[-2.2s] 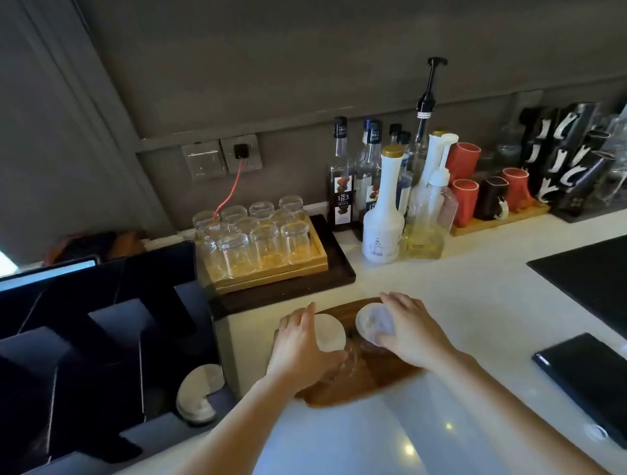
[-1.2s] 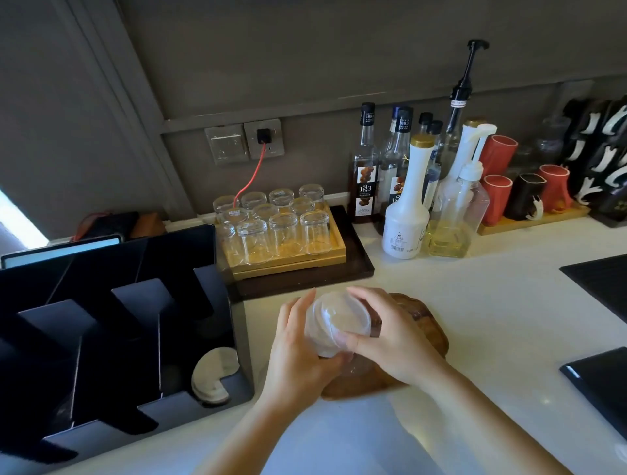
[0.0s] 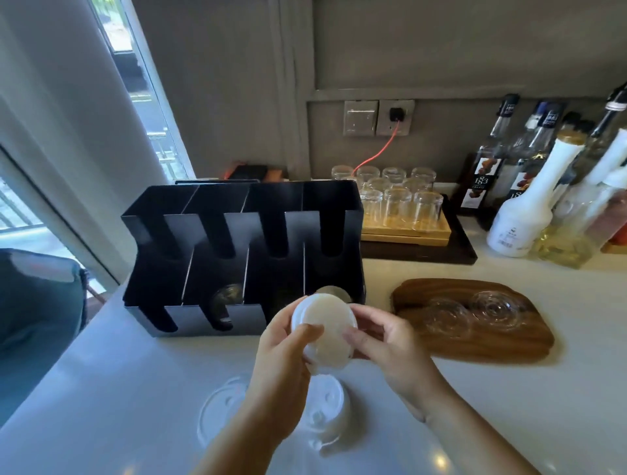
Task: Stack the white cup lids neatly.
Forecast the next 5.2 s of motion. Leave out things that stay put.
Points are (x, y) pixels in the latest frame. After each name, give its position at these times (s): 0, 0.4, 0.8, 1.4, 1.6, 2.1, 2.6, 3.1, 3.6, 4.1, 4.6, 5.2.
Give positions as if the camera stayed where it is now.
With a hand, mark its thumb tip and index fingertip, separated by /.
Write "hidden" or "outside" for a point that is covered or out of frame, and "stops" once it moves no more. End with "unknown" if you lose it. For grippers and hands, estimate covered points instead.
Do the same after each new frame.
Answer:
white cup lid stack: (323, 345) (267, 378) (221, 371) (192, 381) (181, 383) (167, 393) (122, 411) (115, 426) (164, 408) hidden hidden hidden
white cup lid stack: (324, 328) (267, 359) (219, 353) (190, 363) (179, 366) (166, 376) (122, 393) (114, 407) (163, 392) (181, 377) (197, 375) (199, 361)
white cup lid stack: (323, 405) (323, 405) (319, 403) (325, 394) (331, 390) (335, 385) (230, 401) (238, 402) (199, 366) (221, 354) (234, 353) (236, 338)
white cup lid stack: (225, 413) (225, 413) (225, 413) (225, 413) (225, 413) (225, 413) (225, 413) (231, 417) (181, 376) (206, 363) (220, 361) (223, 346)
left hand: (319, 331)/(325, 303) (262, 354)/(271, 342) (211, 353)/(224, 351) (183, 362)/(197, 356) (172, 363)/(184, 357) (159, 375)/(172, 369) (114, 392)/(125, 385) (107, 404)/(117, 400) (163, 387)/(181, 375) (174, 351)/(211, 345) (191, 353)/(232, 344) (189, 324)/(222, 334)
right hand: (340, 329)/(342, 304) (286, 345)/(279, 329) (304, 415)/(320, 363) (299, 421)/(325, 358) (308, 417)/(333, 353) (309, 416)/(333, 352) (198, 437)/(222, 360) (214, 446)/(218, 370) (145, 427)/(171, 329) (154, 396)/(212, 313) (187, 371)/(246, 305) (206, 373)/(227, 306)

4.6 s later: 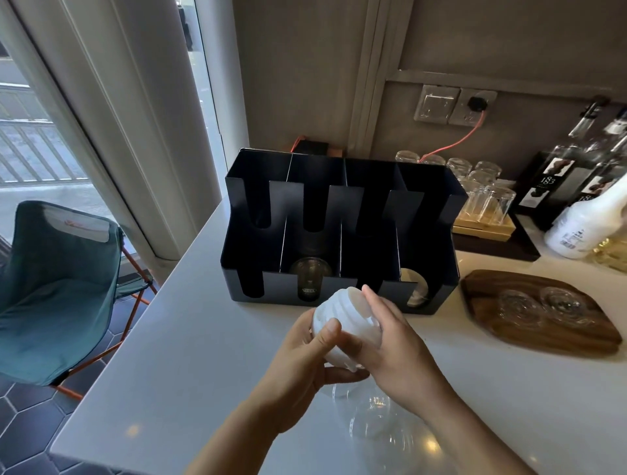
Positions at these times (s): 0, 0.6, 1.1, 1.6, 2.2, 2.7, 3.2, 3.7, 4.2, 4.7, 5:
white cup lid stack: (334, 338) (331, 325) (326, 325) (323, 302) (323, 297) (320, 301) (318, 293) (315, 290) (316, 291) stops
white cup lid stack: (352, 321) (351, 307) (347, 307) (354, 279) (344, 281) (344, 287) (351, 280) (354, 283) (368, 272) (394, 264) (392, 279)
white cup lid stack: (340, 328) (339, 314) (335, 315) (345, 288) (331, 290) (332, 295) (337, 288) (340, 289) (355, 277) (382, 269) (377, 286)
left hand: (349, 316)/(355, 313) (321, 289)/(342, 303) (315, 289)/(339, 287) (299, 277)/(330, 270) (313, 279)/(324, 261) (319, 287)/(322, 263) (330, 289)/(324, 260) (327, 297)/(327, 260) (314, 286)/(313, 260) (312, 272)/(313, 255) (308, 271)/(316, 257)
right hand: (337, 333)/(364, 277) (350, 336)/(355, 276) (347, 349)/(337, 273) (351, 313)/(348, 250) (326, 302)/(341, 250) (323, 319)/(326, 252) (334, 308)/(341, 245) (334, 320)/(339, 248) (335, 306)/(357, 239) (365, 298)/(384, 227) (367, 324)/(365, 242)

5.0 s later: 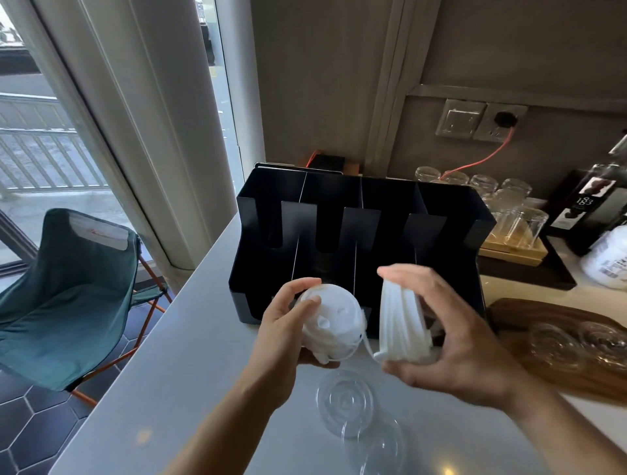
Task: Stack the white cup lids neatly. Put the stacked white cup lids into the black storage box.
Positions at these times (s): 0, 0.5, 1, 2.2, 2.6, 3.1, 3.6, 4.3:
white cup lid stack: (331, 321) (343, 354) (351, 357) (358, 337) hidden hidden hidden hidden
white cup lid stack: (410, 321) (360, 331) (363, 337) (357, 307) (400, 308) (448, 315) (456, 303) (467, 289)
left hand: (319, 300)/(328, 286) (317, 272)/(366, 297) (356, 304)/(364, 306) (354, 324)/(354, 284) (400, 336)/(396, 284) (440, 318)/(433, 290) (452, 304)/(440, 278) (473, 277)/(452, 264)
right hand: (381, 371)/(381, 277) (379, 360)/(314, 303) (374, 380)/(329, 287) (393, 307)/(389, 263) (403, 309)/(409, 293) (446, 355)/(469, 258) (443, 339)/(451, 278) (454, 324)/(460, 253)

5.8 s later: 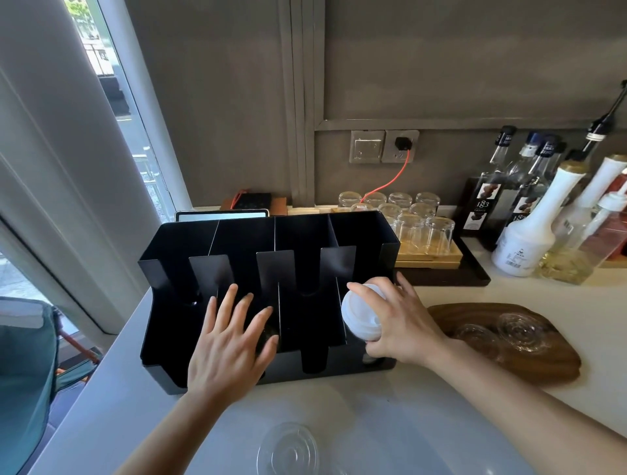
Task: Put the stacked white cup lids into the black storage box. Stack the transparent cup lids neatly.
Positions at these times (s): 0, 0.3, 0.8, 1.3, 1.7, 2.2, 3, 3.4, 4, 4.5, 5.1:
transparent cup lid: (288, 453) (288, 453) (288, 453) (288, 453) (288, 453) (288, 453) (288, 453) (288, 454) (251, 436) (234, 449) (268, 457)
transparent cup lid: outside outside outside outside outside outside outside outside outside outside (324, 454)
transparent cup lid: hidden hidden hidden hidden hidden hidden outside outside outside outside (327, 458)
left hand: (271, 337)/(261, 314) (271, 337)/(259, 316) (270, 337)/(258, 317) (269, 338)/(258, 319) (269, 337)/(258, 319) (270, 337)/(259, 320) (282, 445)/(252, 394) (288, 444)/(275, 407) (253, 431)/(238, 399) (239, 443)/(224, 421) (264, 443)/(266, 420)
right hand: (368, 346)/(352, 284) (368, 346)/(353, 281) (368, 354)/(350, 288) (365, 360)/(354, 290) (371, 340)/(367, 311) (378, 347)/(372, 309) (352, 460)/(348, 419) outside/(313, 437) outside/(342, 436) outside/(297, 425) outside/(313, 406)

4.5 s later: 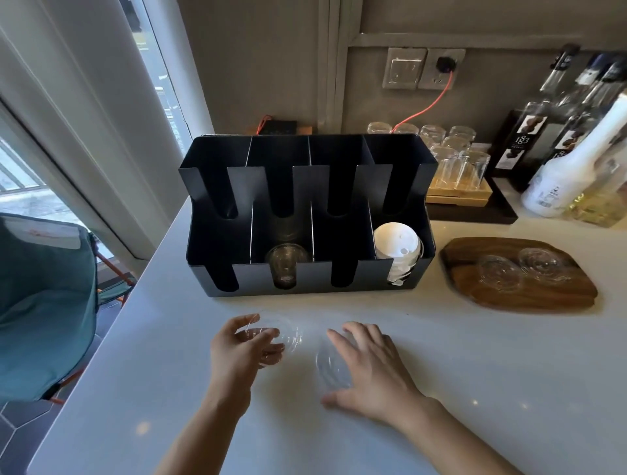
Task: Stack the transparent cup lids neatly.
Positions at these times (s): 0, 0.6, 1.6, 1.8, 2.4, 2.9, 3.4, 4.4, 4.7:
transparent cup lid: (272, 337) (304, 342) (403, 318) (426, 306) (447, 295) (447, 301) (450, 300) (452, 309) (453, 310)
transparent cup lid: (342, 364) (354, 342) (406, 317) (426, 305) (446, 295) (446, 301) (449, 300) (450, 308) (452, 309)
transparent cup lid: (345, 368) (357, 345) hidden hidden hidden hidden hidden hidden hidden
transparent cup lid: (500, 272) (500, 272) (500, 272) (500, 272) (497, 269) (489, 275) (531, 251) (544, 254) (548, 260)
transparent cup lid: (542, 264) (542, 264) (542, 264) (542, 264) (542, 264) (542, 264) (521, 259) (532, 262) (536, 267)
left hand: (276, 335)/(261, 318) (299, 334)/(300, 317) (401, 315)/(403, 300) (423, 303)/(425, 290) (440, 291)/(443, 281) (442, 295)/(441, 284) (448, 296)/(444, 283) (448, 305)/(446, 291) (450, 306)/(448, 293)
right hand: (320, 397)/(326, 325) (338, 370)/(344, 307) (443, 315)/(451, 282) (486, 298)/(495, 275) (483, 285)/(492, 246) (481, 292)/(486, 253) (521, 268)/(538, 240) (535, 274)/(551, 243) (535, 277)/(554, 252)

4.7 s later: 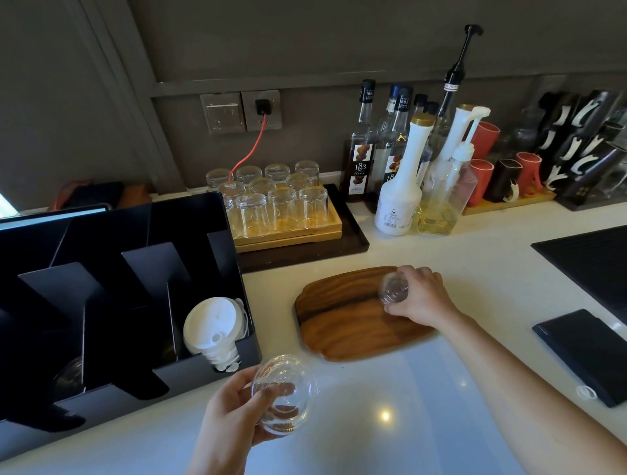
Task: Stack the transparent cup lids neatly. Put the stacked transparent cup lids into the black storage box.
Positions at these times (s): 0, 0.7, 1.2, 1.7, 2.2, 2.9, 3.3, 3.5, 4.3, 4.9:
transparent cup lid: (283, 395) (281, 393) (272, 379) hidden hidden hidden hidden hidden hidden hidden
transparent cup lid: (284, 393) (282, 390) (275, 375) hidden hidden hidden hidden hidden hidden hidden
transparent cup lid: (395, 287) (374, 292) (294, 358) (269, 379) (273, 379) (249, 395) (143, 448) outside outside (32, 382)
transparent cup lid: (394, 291) (371, 294) (294, 359) hidden hidden hidden hidden hidden hidden hidden
left hand: (279, 391)/(279, 371) (274, 389)/(276, 369) (261, 360)/(273, 342) (239, 351)/(272, 350) (272, 374)/(269, 348) (237, 394)/(242, 374) (141, 440)/(146, 413) outside/(91, 450) outside outside
right hand: (385, 310)/(399, 277) (363, 318)/(374, 273) (292, 398)/(282, 318) (256, 427)/(256, 334) (275, 369)/(282, 332) (242, 444)/(259, 328) outside/(97, 389) outside/(17, 435) (19, 414)/outside (42, 419)/(24, 364)

